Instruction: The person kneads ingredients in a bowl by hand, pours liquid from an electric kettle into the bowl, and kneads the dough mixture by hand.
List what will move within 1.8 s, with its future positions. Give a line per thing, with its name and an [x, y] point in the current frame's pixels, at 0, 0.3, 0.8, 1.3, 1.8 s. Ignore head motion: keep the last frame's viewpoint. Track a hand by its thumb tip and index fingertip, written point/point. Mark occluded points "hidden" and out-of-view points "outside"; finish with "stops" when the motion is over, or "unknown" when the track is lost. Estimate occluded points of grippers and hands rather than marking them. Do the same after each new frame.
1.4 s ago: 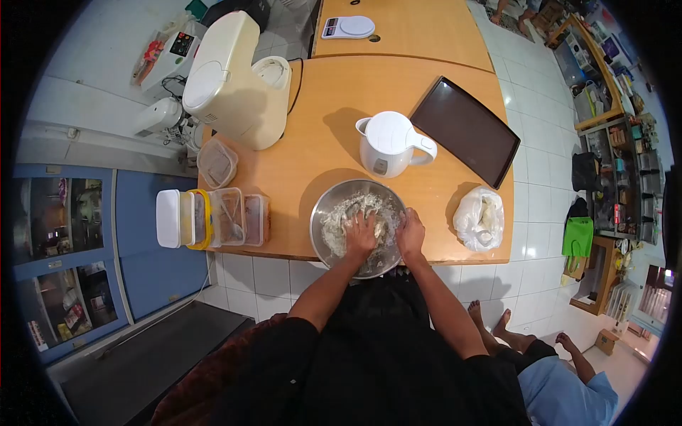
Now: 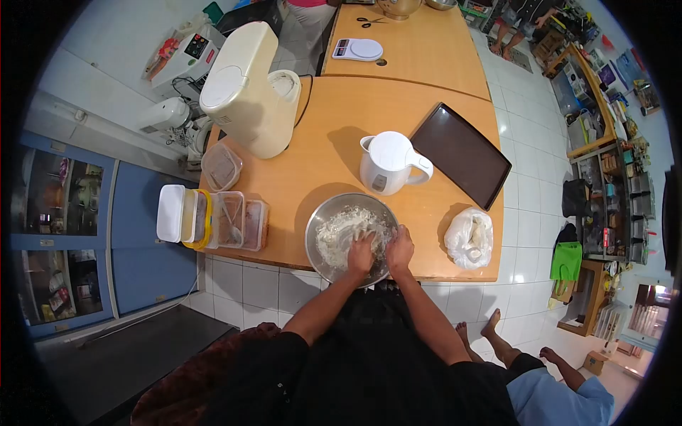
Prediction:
left hand: [369, 249]/[372, 231] [361, 252]/[368, 234] [358, 250]/[366, 225] [358, 266]/[366, 238] [364, 248]/[364, 226]

